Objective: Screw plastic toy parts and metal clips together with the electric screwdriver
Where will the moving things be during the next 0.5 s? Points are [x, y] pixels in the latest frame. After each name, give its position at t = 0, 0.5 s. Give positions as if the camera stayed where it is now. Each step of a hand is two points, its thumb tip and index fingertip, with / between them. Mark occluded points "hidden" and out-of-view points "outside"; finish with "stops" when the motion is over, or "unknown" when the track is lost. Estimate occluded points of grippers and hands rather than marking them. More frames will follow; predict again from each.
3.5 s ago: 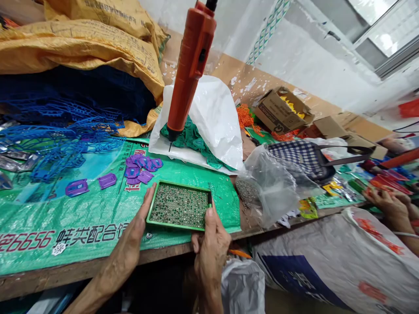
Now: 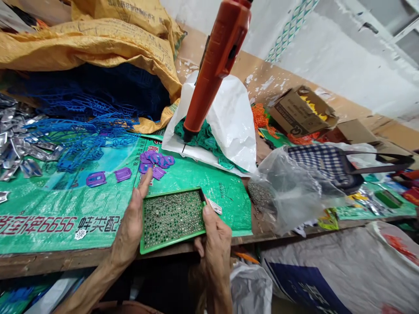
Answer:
green tray of small screws: [174, 220] [181, 208]
right hand: [211, 206]/[200, 201] [215, 211]/[212, 201]

